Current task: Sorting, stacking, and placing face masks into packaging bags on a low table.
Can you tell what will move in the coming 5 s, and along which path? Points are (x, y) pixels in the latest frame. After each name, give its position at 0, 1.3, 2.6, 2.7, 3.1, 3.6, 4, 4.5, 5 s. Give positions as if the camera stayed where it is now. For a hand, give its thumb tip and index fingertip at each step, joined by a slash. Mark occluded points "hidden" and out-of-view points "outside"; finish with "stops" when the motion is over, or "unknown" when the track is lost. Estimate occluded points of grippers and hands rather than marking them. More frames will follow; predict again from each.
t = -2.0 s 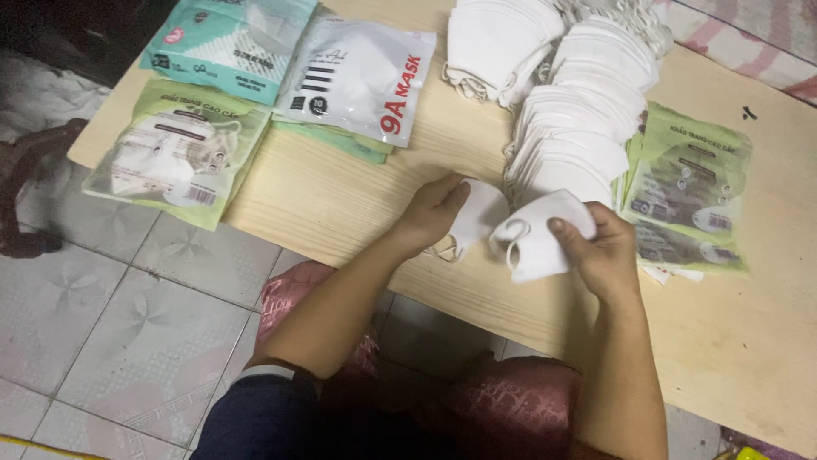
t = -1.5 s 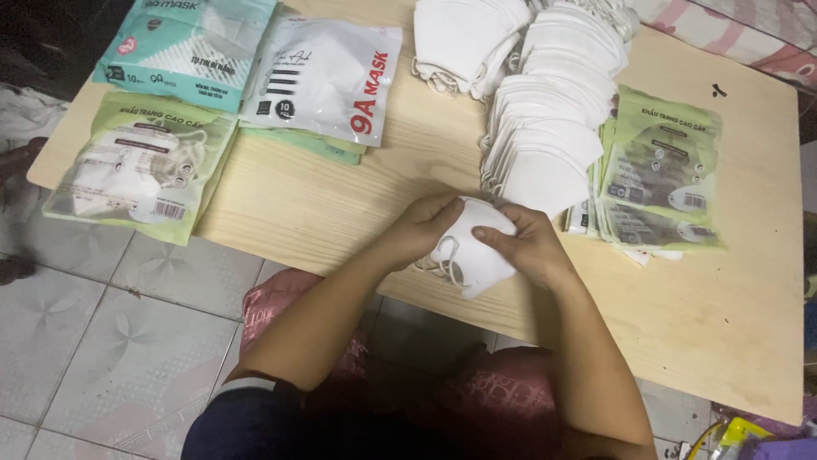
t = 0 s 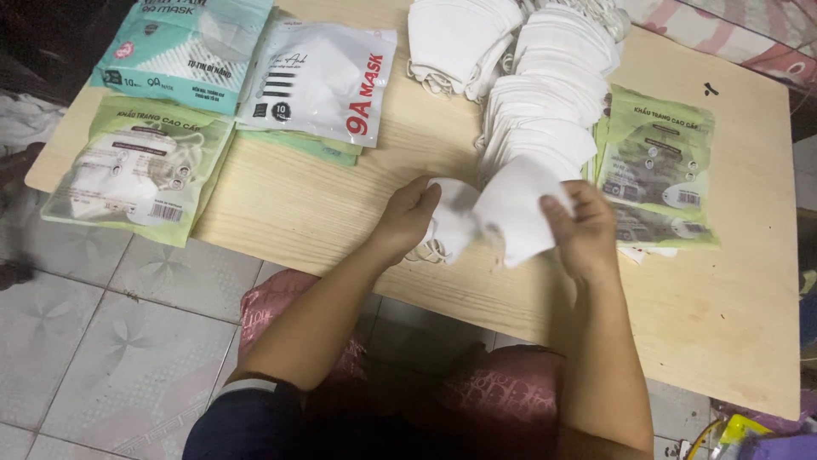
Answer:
small stack of white face masks: (449, 220) (462, 227) (457, 221) (456, 221) (453, 221) (461, 242) (467, 238) (460, 230) (460, 239)
white face mask: hidden (530, 186) (522, 195) (519, 198) (537, 199) (479, 244) hidden hidden hidden
white face mask: hidden hidden hidden hidden hidden hidden (529, 181) (527, 190) (478, 239)
left hand: (434, 187)/(444, 183) (440, 195)/(454, 190) (436, 190)/(447, 185) (434, 189)/(445, 185) (435, 187)/(446, 183) (448, 200)/(464, 202) (450, 202)/(461, 201) (441, 197)/(452, 193) (443, 197)/(458, 197)
right hand: (544, 200)/(551, 193) (544, 194)/(569, 167) (522, 197)/(541, 174) (531, 191)/(539, 176) (568, 189)/(578, 184) (481, 224)/(488, 215) (514, 194)/(528, 178) (554, 184)/(558, 177) (486, 226)/(491, 218)

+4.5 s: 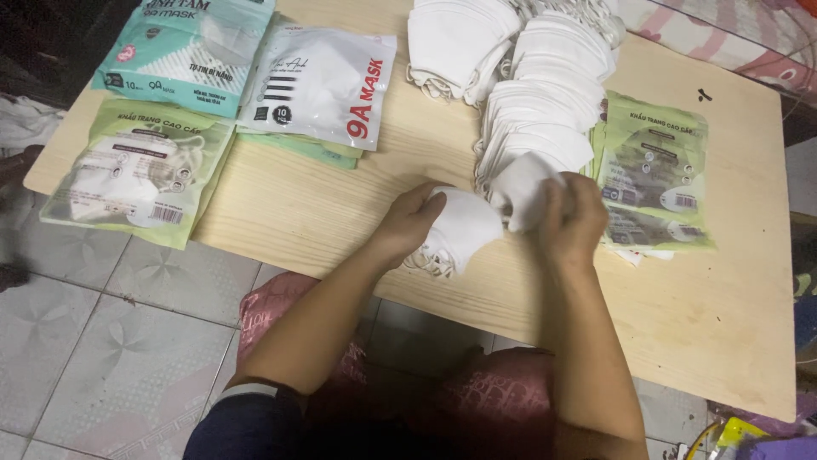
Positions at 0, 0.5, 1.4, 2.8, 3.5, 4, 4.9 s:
white face mask: (525, 189) (477, 237) hidden hidden hidden hidden hidden
white face mask: hidden hidden (536, 176) (516, 219) (508, 206) (468, 229) hidden
white face mask: hidden hidden hidden hidden hidden (539, 165) (523, 174)
right hand: (552, 183)/(555, 177) (485, 224)/(490, 216) (511, 196)/(517, 187) (556, 191)/(567, 183) (555, 193)/(554, 182) (506, 193)/(504, 183) (542, 184)/(560, 162)

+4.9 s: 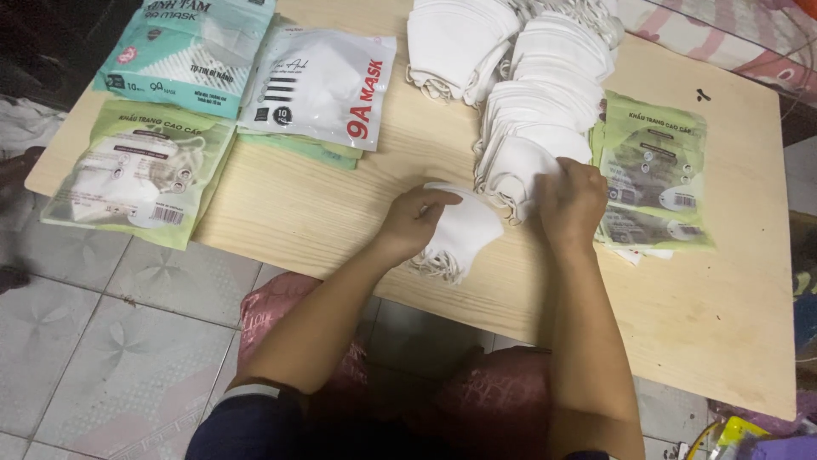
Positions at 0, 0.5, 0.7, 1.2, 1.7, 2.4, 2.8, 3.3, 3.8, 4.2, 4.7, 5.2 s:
white face mask: (522, 172) (523, 203) (487, 223) (498, 205) (472, 232) hidden hidden hidden hidden hidden hidden hidden
white face mask: hidden hidden hidden hidden (545, 160) (542, 164) (568, 147) (485, 221) (484, 214) (479, 227) (466, 220) hidden
left hand: (438, 204)/(460, 199) (439, 189)/(453, 188) (430, 171)/(448, 188) (438, 189)/(453, 199) (453, 198)/(459, 205) (453, 215)/(466, 177) (446, 211)/(467, 179) (444, 180)/(454, 184) (446, 184)/(450, 184) (441, 184)/(454, 186) stops
right hand: (541, 182)/(559, 160) (562, 189)/(571, 178) (514, 201)/(522, 191) (534, 197)/(539, 189) (501, 213)/(504, 205) (568, 168)/(584, 148) (613, 158)/(616, 153) (516, 204)/(523, 189) (519, 201)/(520, 192) (508, 206)/(507, 200) (500, 197)/(496, 196) (530, 181)/(586, 134)

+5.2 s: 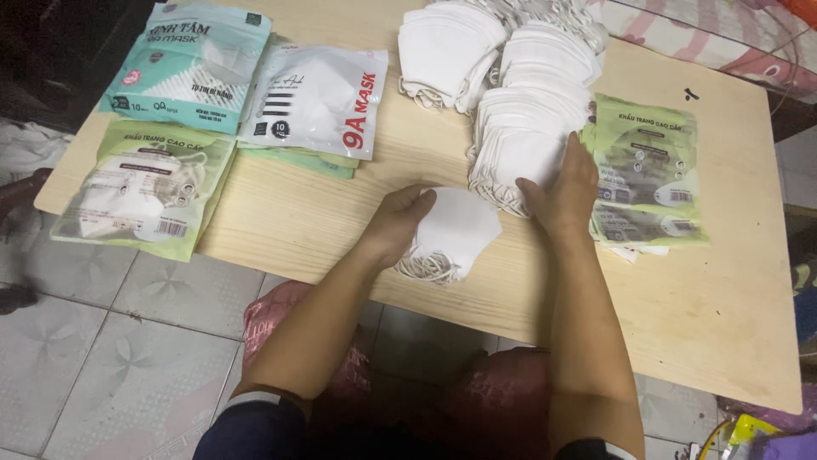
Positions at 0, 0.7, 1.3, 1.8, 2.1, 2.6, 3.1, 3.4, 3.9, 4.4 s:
small stack of white face masks: (454, 231) (449, 231) (445, 233) (449, 234) (440, 232) (450, 229) (436, 204) (444, 205) (443, 222) (453, 230)
white face mask: (526, 164) (535, 176) (470, 223) (461, 223) (492, 211) (456, 224) hidden hidden hidden hidden
white face mask: hidden hidden hidden hidden hidden hidden hidden hidden (527, 175) (472, 229)
left hand: (429, 194)/(440, 192) (424, 192)/(435, 190) (418, 186)/(436, 187) (425, 193)/(434, 190) (423, 191)/(433, 188) (426, 192)/(434, 189) (395, 167)/(405, 162) (400, 172)/(410, 163) (425, 190)/(431, 183) (434, 195)/(441, 187)
right hand: (520, 185)/(571, 138) (583, 168)/(594, 164) (504, 203)/(509, 196) (501, 204)/(505, 200) (531, 188)/(535, 185) (494, 197)/(491, 200) (462, 210)/(473, 192) (493, 210)/(509, 180) (530, 182)/(542, 176) (479, 221)/(485, 217)

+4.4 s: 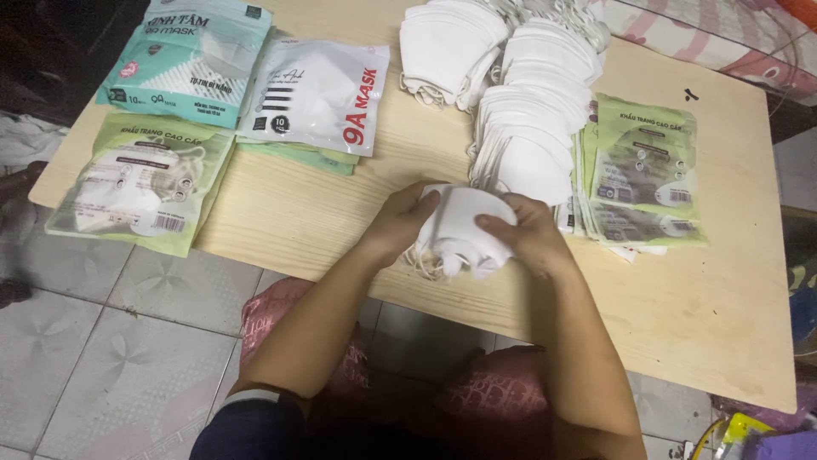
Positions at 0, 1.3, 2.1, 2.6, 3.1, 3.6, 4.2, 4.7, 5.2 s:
white face mask: (534, 169) (524, 172) (463, 224) hidden hidden hidden hidden hidden hidden
white face mask: hidden hidden (525, 173) (525, 173) (519, 177) (525, 181) (458, 225) hidden hidden
right hand: (480, 219)/(486, 216) (530, 192)/(561, 165) (475, 215)/(482, 218) (527, 188)/(556, 165) (531, 192)/(559, 168) (560, 178)/(568, 175) (478, 212)/(482, 208) (524, 192)/(555, 162) (529, 198)/(561, 163)

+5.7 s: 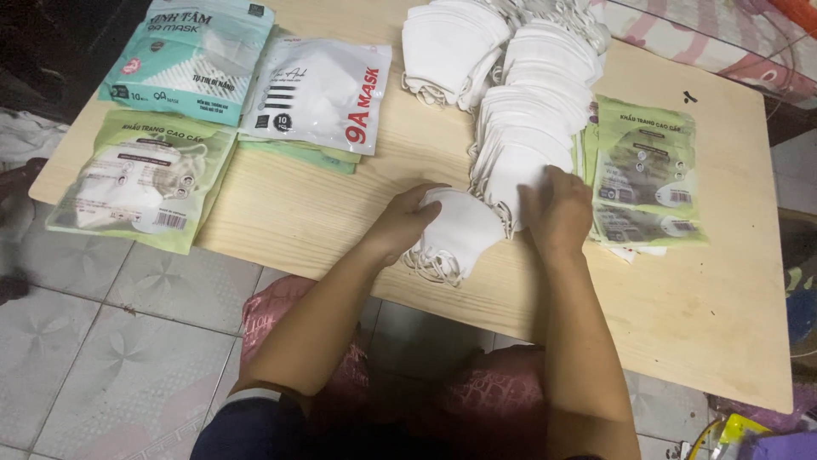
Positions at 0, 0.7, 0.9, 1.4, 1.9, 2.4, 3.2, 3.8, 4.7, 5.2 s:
small stack of white face masks: (458, 233) (458, 232) (457, 232) (448, 236) (451, 236) (441, 235) (458, 233) (455, 233) (450, 232) (446, 234)
white face mask: (518, 175) (518, 177) (521, 182) (482, 225) (466, 231) (488, 218) hidden hidden hidden hidden
white face mask: hidden hidden hidden hidden hidden hidden (521, 174) (521, 174) (528, 173) (464, 220)
left hand: (440, 204)/(448, 187) (440, 205)/(448, 187) (441, 205)/(449, 187) (440, 204)/(445, 188) (431, 191)/(439, 189) (437, 201)/(440, 191) (438, 211)/(439, 170) (432, 209)/(452, 204) (439, 198)/(445, 198) (431, 177)/(442, 195)
right hand: (529, 190)/(549, 170) (524, 192)/(550, 171) (549, 174)/(555, 172) (512, 204)/(521, 182) (485, 214)/(488, 200) (520, 198)/(521, 190) (527, 200)/(563, 172) (534, 194)/(556, 171) (570, 177)/(583, 167) (495, 206)/(498, 196)

